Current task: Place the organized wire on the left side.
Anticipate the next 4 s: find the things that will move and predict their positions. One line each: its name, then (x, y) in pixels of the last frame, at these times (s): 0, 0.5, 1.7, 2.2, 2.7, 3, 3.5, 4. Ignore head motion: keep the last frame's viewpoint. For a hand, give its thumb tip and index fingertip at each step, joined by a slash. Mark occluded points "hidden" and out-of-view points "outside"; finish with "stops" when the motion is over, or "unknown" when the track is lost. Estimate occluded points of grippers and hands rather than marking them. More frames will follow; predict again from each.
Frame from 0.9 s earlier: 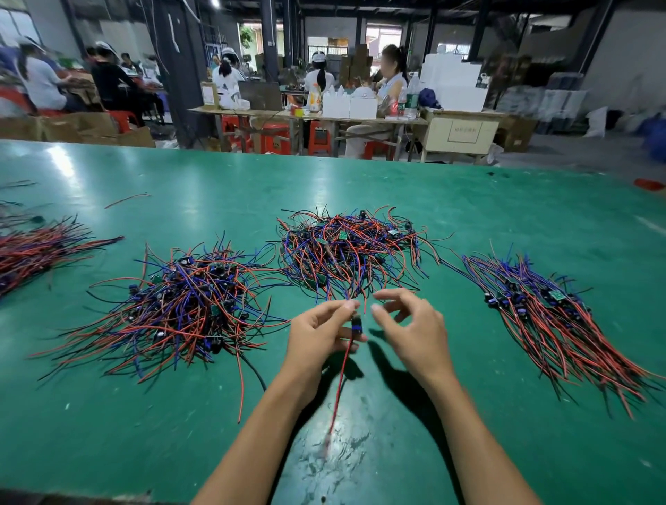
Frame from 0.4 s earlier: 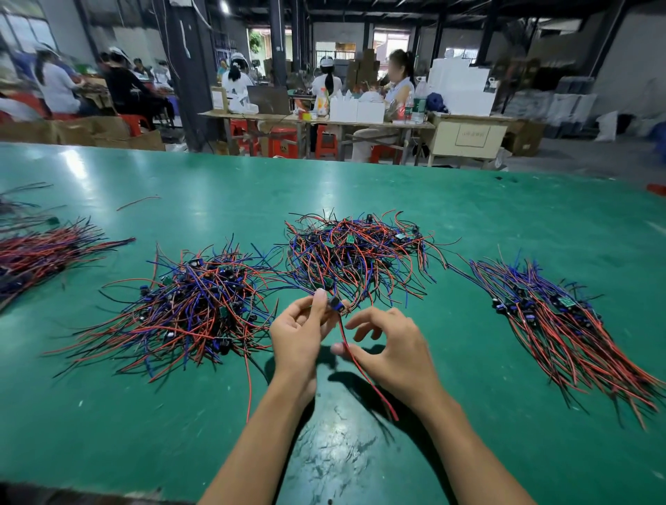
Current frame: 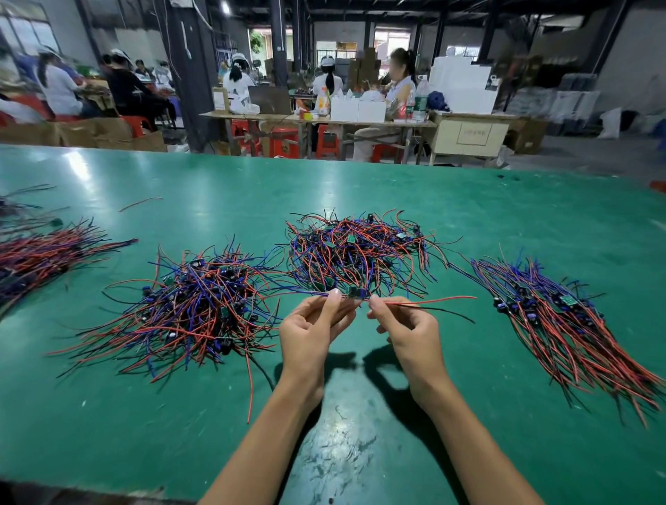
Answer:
small circuit module with red, black and blue wires: (356, 294) (413, 291) (377, 332) (375, 344) (389, 314) (403, 309) (400, 308) (397, 305)
left hand: (336, 291)/(339, 298) (367, 312)/(371, 306) (376, 327)/(378, 334) (391, 340)/(392, 348) (367, 334)/(375, 322) (358, 319)/(366, 318) (346, 328)/(353, 307) (351, 310)/(345, 298)
right hand: (371, 299)/(369, 308) (420, 286)/(412, 290) (386, 303)/(378, 308) (440, 291)/(424, 291) (415, 288)/(399, 298) (426, 286)/(413, 294) (417, 292)/(410, 282) (415, 289)/(406, 291)

